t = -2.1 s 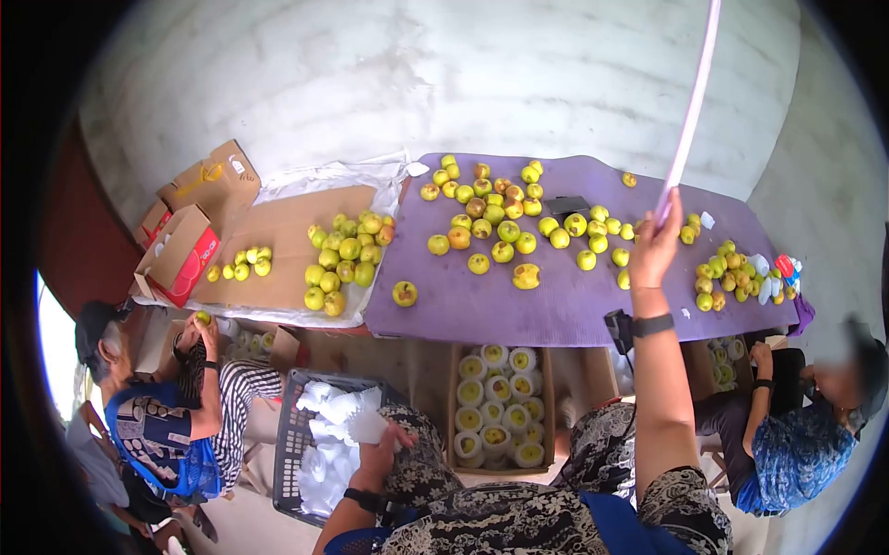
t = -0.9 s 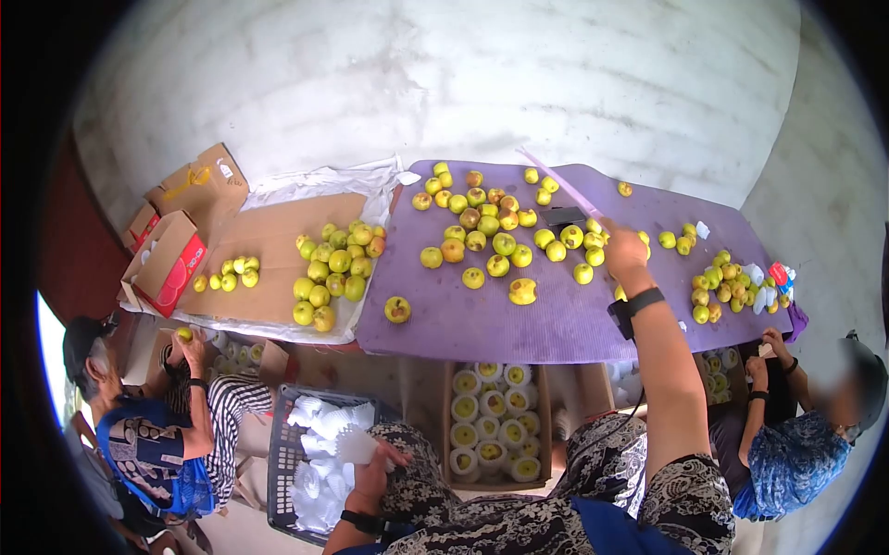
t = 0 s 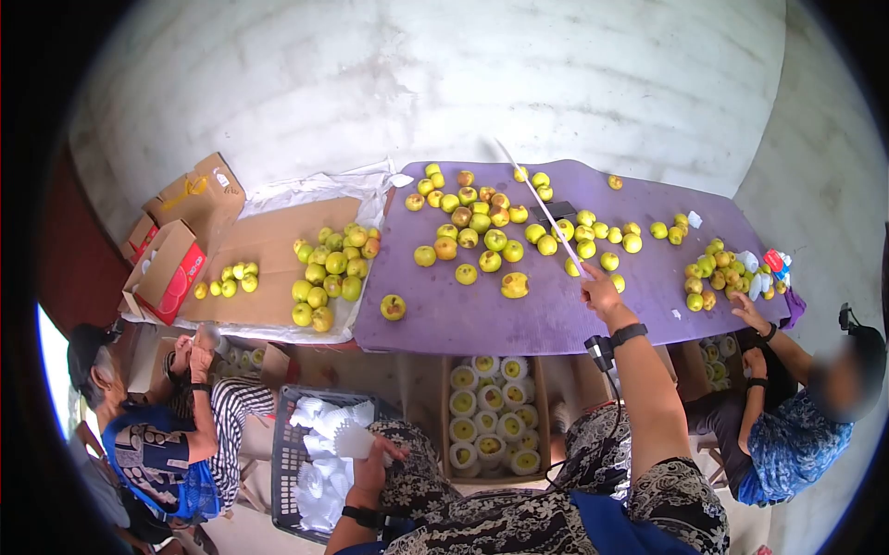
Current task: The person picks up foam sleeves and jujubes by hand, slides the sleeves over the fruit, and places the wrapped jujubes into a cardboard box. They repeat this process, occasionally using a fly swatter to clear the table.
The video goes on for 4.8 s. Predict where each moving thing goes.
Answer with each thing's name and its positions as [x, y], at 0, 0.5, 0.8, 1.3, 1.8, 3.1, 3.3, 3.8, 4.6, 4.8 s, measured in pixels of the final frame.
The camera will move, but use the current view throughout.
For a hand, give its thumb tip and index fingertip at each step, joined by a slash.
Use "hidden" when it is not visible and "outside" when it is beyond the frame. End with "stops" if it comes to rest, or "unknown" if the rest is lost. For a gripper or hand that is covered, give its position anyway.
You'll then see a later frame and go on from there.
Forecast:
pink fly swatter: [536, 198] [564, 193] [598, 119] [596, 141] [621, 244] stops
white foam net sleeve: [353, 441] [353, 442] [351, 440] [352, 442] [351, 444] [494, 468] [500, 457] [490, 437] [463, 443] [455, 445]
left hand: [375, 439]/[390, 452] [375, 439]/[389, 452] [374, 439]/[389, 452] [374, 440]/[388, 452] [375, 441]/[390, 456] [491, 477]/[499, 467] [493, 469]/[501, 468] [460, 457]/[461, 447] [457, 454]/[450, 444] [450, 452]/[443, 443]
right hand: [582, 283]/[581, 265] [594, 272]/[595, 253] [598, 258]/[606, 232] [612, 272]/[620, 246] [628, 330]/[630, 318] [475, 486]/[469, 490] [479, 473]/[473, 475] [521, 396]/[514, 387] [477, 451]/[473, 448] [467, 450]/[466, 438]

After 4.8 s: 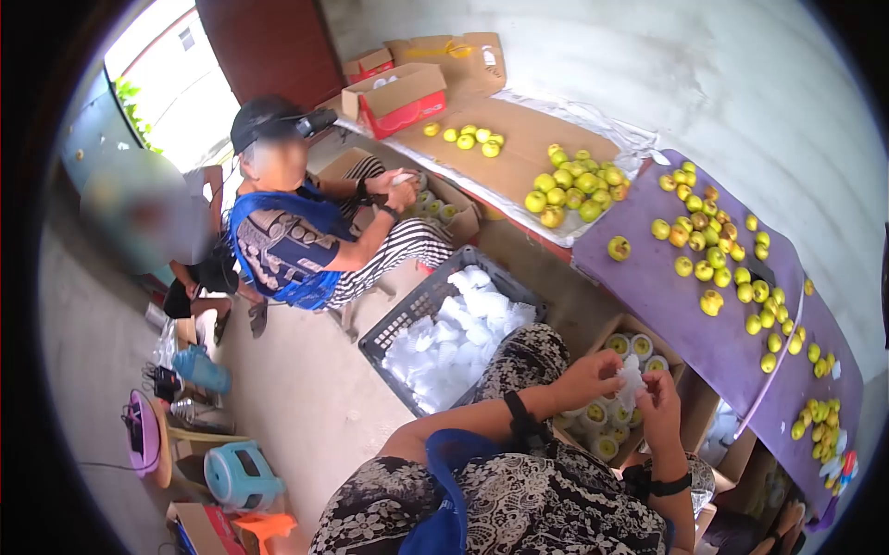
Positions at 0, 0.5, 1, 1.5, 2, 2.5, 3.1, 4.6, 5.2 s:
white foam net sleeve: [631, 380] [625, 357] [649, 358] [648, 362] [642, 364] [635, 361] [630, 359] [653, 342] [640, 340]
yellow-green jujube: [660, 229] [660, 229] [660, 229] [660, 229] [656, 235] [663, 283] [649, 354] [653, 371] [635, 363]
left hand: [623, 383]/[621, 373] [614, 354]/[610, 348] [641, 350]/[638, 346] [641, 355]/[642, 352] [638, 354]/[640, 352] [627, 352]/[628, 347] [627, 351]/[625, 347] [636, 378]/[644, 371] [635, 364]/[655, 351]
right hand: [637, 390]/[642, 380] [650, 358]/[651, 354] [685, 289]/[684, 288] [669, 234]/[659, 217] [662, 235]/[655, 223] [672, 284]/[667, 271] [653, 371]/[658, 341] [637, 392]/[684, 371] [648, 387]/[665, 366]

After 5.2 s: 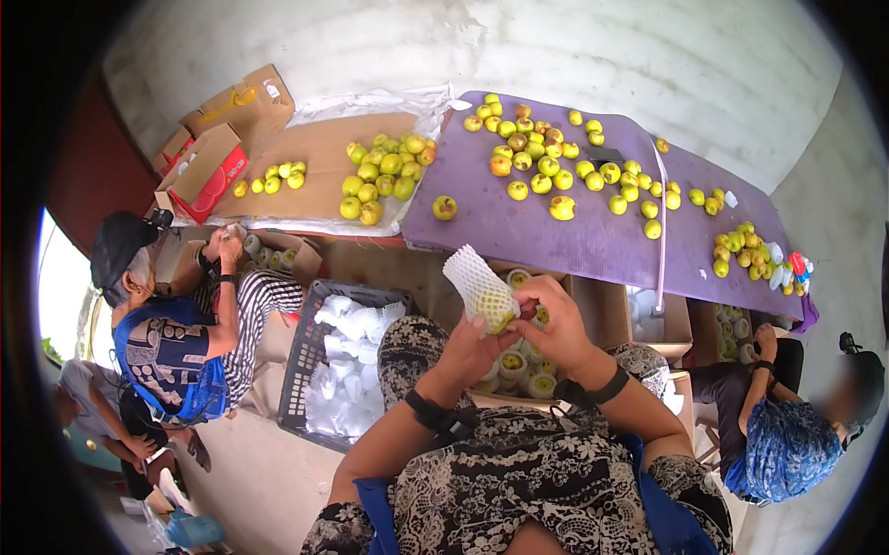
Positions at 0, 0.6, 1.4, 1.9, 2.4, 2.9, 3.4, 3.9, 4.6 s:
white foam net sleeve: [479, 287] [486, 282] [482, 292] [485, 315] [493, 322] [502, 327] [498, 303] [517, 306] [543, 312]
yellow-green jujube: [493, 308] [499, 300] [490, 310] [487, 316] [494, 328] [506, 325] [503, 298] [516, 307] [544, 315]
left hand: [484, 313]/[505, 288] [490, 308]/[506, 283] [504, 326]/[480, 282] [497, 340]/[479, 286] [516, 353]/[515, 298] [521, 357]/[483, 297] [507, 330]/[480, 273] [506, 337]/[488, 274] [432, 337]/[436, 322]
right hand: [516, 324]/[518, 298] [503, 329]/[516, 294] [533, 321]/[539, 300] [519, 306]/[507, 300] [510, 346]/[487, 308] [511, 354]/[494, 297] [525, 327]/[515, 263] [526, 323]/[517, 284] [541, 329]/[547, 307]

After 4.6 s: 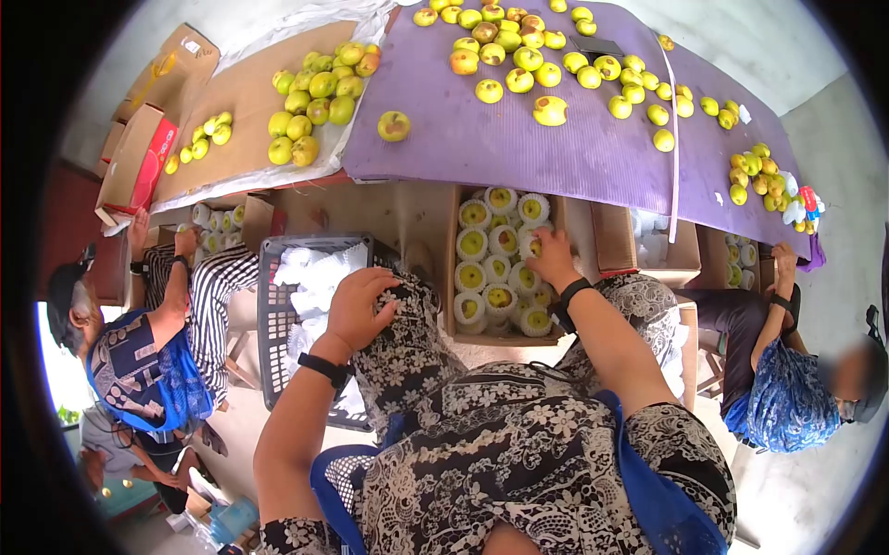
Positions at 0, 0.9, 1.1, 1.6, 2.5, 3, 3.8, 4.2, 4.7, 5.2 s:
white foam net sleeve: [532, 243] [502, 322] [498, 321] [488, 329] [476, 341] stops
yellow-green jujube: [533, 246] [502, 322] [498, 321] [488, 329] [476, 341] stops
white foam net sleeve: hidden hidden hidden hidden [339, 331] [314, 318] [376, 361] [409, 349] [443, 368] [459, 339]
left hand: [392, 304]/[394, 284] [385, 302]/[391, 284] [386, 303]/[392, 285] [391, 308]/[391, 287] [369, 332]/[374, 324] [320, 335]/[309, 319] [356, 385]/[344, 331] [384, 365]/[377, 345] [443, 359]/[428, 338] [442, 359]/[432, 306]
right hand: [531, 261]/[536, 233] [503, 337]/[501, 316] [507, 333]/[499, 308] [498, 330]/[497, 305] [507, 323]/[510, 319] [505, 296]/[504, 291] [402, 360]/[393, 349] [434, 348]/[421, 327] [448, 371]/[427, 330] [479, 316]/[472, 295]

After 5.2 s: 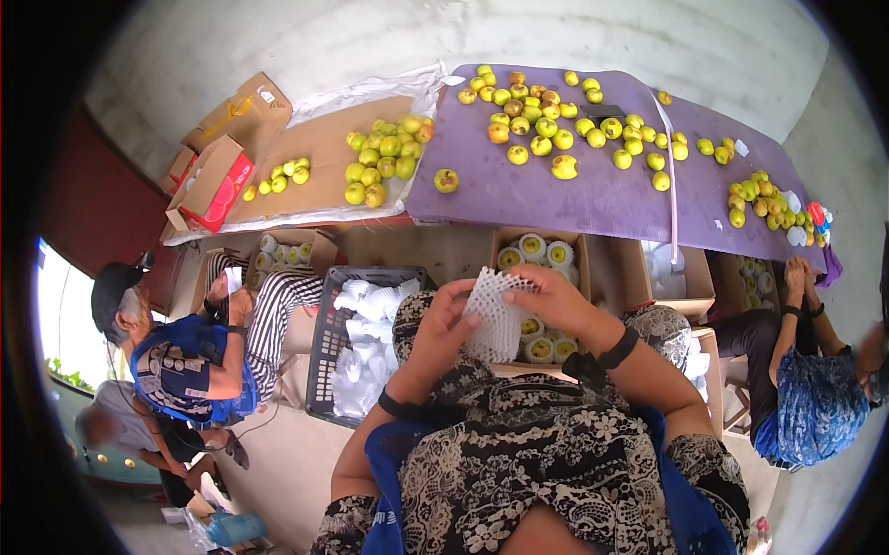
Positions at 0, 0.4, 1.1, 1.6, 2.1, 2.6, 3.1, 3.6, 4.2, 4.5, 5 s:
white foam net sleeve: [493, 315] [500, 291] [499, 307] [494, 300] [501, 352] [519, 339] [519, 352] [543, 303] [514, 297] [502, 297] [491, 290]
left hand: [480, 324]/[475, 285] [482, 324]/[478, 294] [481, 332]/[481, 290] [498, 313]/[501, 302] [524, 352]/[531, 337] [529, 357]/[533, 357] [524, 357]/[532, 348] [526, 330]/[527, 308] [487, 308]/[480, 281] [519, 311]/[504, 291] [484, 289]/[479, 276]
right hand: [508, 296]/[504, 284] [519, 275]/[510, 273] [512, 283]/[500, 280] [521, 298]/[519, 253] [503, 367]/[479, 350] [511, 353]/[498, 351] [511, 366]/[505, 368] [545, 295]/[529, 303] [545, 284]/[534, 290] [518, 307]/[517, 305] [535, 275]/[529, 279]

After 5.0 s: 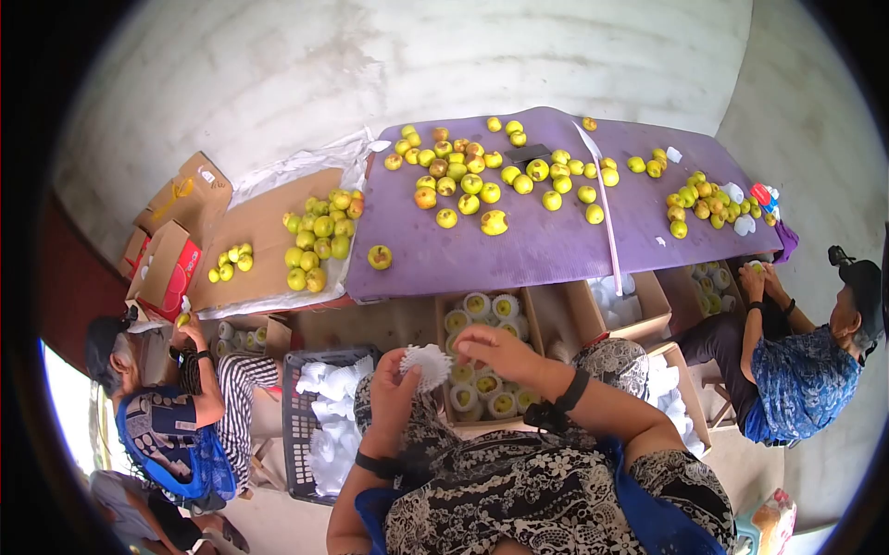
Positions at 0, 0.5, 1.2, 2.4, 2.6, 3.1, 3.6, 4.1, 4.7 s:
white foam net sleeve: [425, 366] [391, 355] [396, 350] [468, 341] [455, 348] [457, 354] [484, 349] [482, 345] [487, 328]
yellow-green jujube: [490, 193] [490, 193] [499, 192] [524, 322] [539, 313] [555, 328] [524, 359] [512, 370] [517, 342]
left hand: [417, 367]/[411, 356] [381, 358]/[377, 354] [385, 359]/[380, 353] [459, 343]/[456, 342] [446, 347]/[445, 349] [446, 349]/[446, 347] [480, 348]/[471, 345] [486, 357]/[480, 352] [519, 379]/[516, 366]
right hand: [460, 349]/[456, 353] [500, 204]/[501, 194] [496, 198]/[503, 180] [548, 337]/[517, 302] [558, 318]/[538, 294] [571, 349]/[563, 303] [534, 384]/[530, 333] [525, 392]/[514, 329] [518, 373]/[522, 318]

